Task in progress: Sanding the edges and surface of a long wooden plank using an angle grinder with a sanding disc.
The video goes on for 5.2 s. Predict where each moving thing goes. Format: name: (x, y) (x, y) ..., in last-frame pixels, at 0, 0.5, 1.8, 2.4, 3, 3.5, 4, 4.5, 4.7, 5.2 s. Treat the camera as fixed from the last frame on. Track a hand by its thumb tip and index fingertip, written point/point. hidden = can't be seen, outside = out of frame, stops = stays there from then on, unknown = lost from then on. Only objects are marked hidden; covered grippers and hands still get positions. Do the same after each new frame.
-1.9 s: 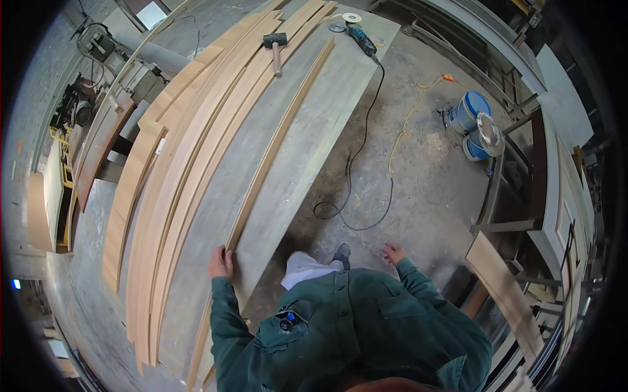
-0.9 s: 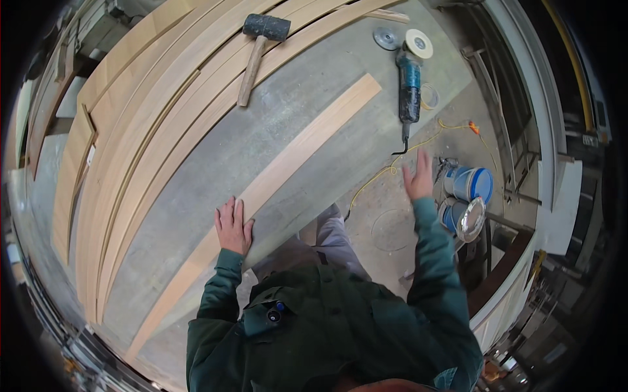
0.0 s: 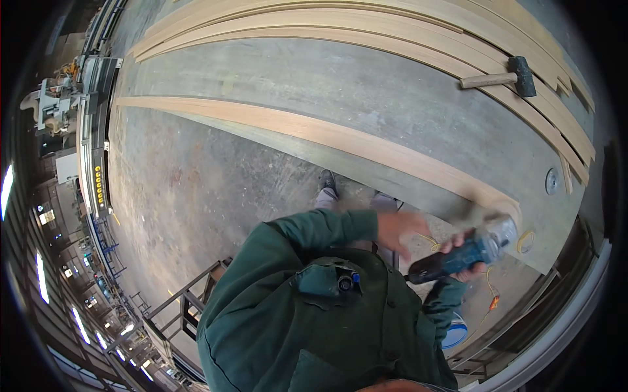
long wooden plank: (182, 105) (182, 105) hidden hidden (252, 110) (251, 109) (212, 104) (212, 102) (220, 105) (248, 117)
teal angle grinder with sanding disc: (469, 253) (354, 192) (335, 172) (389, 192) (448, 219) (494, 248) (375, 188) (252, 144) (280, 141) (477, 215)
left hand: (405, 261)/(429, 234) (354, 243)/(355, 208) unknown
right hand: (481, 270)/(470, 227) (361, 190)/(369, 180) (322, 179)/(358, 167) (376, 192)/(407, 191) (428, 213)/(452, 213) (505, 236)/(499, 238) (373, 180)/(398, 181) (246, 155)/(283, 136) (271, 149)/(312, 135) (483, 204)/(486, 211)

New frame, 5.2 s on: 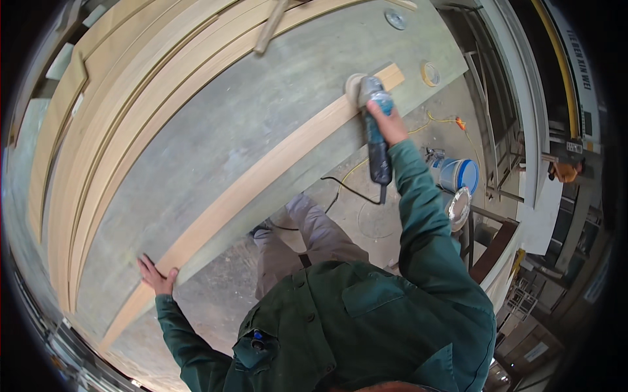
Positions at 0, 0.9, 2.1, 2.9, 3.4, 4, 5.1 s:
long wooden plank: (172, 261) (144, 293) (152, 281) (130, 310) (128, 312) (126, 314) (115, 328)
teal angle grinder with sanding disc: (377, 116) (281, 197) (321, 176) (152, 318) (182, 281) (165, 317) (196, 294)
left hand: (177, 269)/(142, 255) (187, 260)/(155, 247) (136, 300)/(116, 293) (130, 310)/(112, 302) (132, 322)/(113, 312) (133, 320)/(114, 311) (117, 336)/(106, 327)
right hand: (369, 102)/(378, 100) (264, 198)/(280, 180) (314, 157)/(320, 163) (151, 327)/(150, 304) (166, 282)/(183, 263) (154, 316)/(163, 303) (178, 292)/(200, 277)

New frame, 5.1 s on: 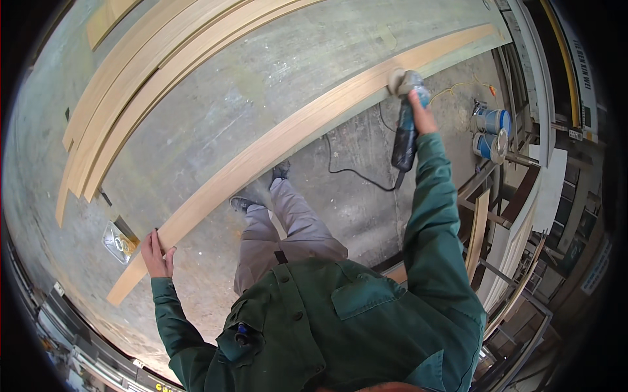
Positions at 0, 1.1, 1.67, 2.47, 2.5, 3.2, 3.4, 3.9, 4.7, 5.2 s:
long wooden plank: (339, 99) (238, 146) (266, 115) (178, 197) (169, 202) (168, 201) (168, 201) (198, 182) (220, 166) (163, 211)
teal angle grinder with sanding disc: (410, 110) (206, 218) (391, 100) (178, 227) (172, 231) (127, 278) (142, 274) (217, 216) (280, 241) (174, 252)
left hand: (173, 247)/(154, 229) (148, 237)/(130, 225) (144, 247)/(127, 234) (148, 260)/(130, 247) (146, 264)/(127, 251) (180, 302)/(168, 291) (171, 297)/(160, 285) (139, 251)/(128, 238) (131, 250)/(131, 243) (122, 257)/(123, 252)
right hand: (412, 92)/(412, 96) (197, 239)/(210, 192) (391, 78)/(392, 89) (163, 231)/(176, 202) (158, 236)/(169, 207) (128, 291)/(125, 260) (141, 288)/(139, 256) (198, 224)/(224, 198) (274, 235)/(285, 222) (167, 266)/(175, 232)

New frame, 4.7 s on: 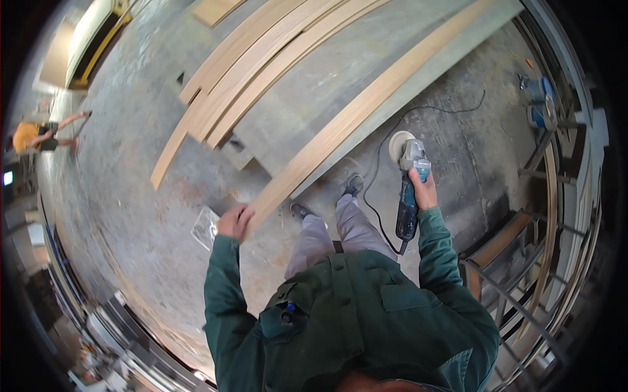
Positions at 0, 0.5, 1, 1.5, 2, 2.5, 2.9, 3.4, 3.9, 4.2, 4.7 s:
long wooden plank: (392, 76) (338, 117) (328, 123) (402, 76) (402, 76) (402, 76) (398, 66) (398, 73) (399, 80) stops
teal angle grinder with sanding disc: (413, 179) (315, 195) (317, 179) (266, 221) (246, 256) (325, 186) (409, 111) (422, 88) (344, 138) (408, 75) (469, 33)
left hand: (250, 211)/(248, 207) (229, 229)/(229, 226) (229, 237)/(231, 233) (225, 249)/(235, 242) (227, 266)/(235, 259) (266, 215)/(256, 197) (306, 178)/(293, 155) unknown
right hand: (411, 170)/(414, 165) (305, 210)/(316, 175) (302, 186)/(317, 163) (258, 235)/(263, 201) (246, 272)/(244, 236) (312, 200)/(331, 169) (397, 110)/(409, 104) (413, 84)/(421, 80) (341, 153)/(346, 121) (403, 78)/(411, 69) (464, 19)/(463, 26)

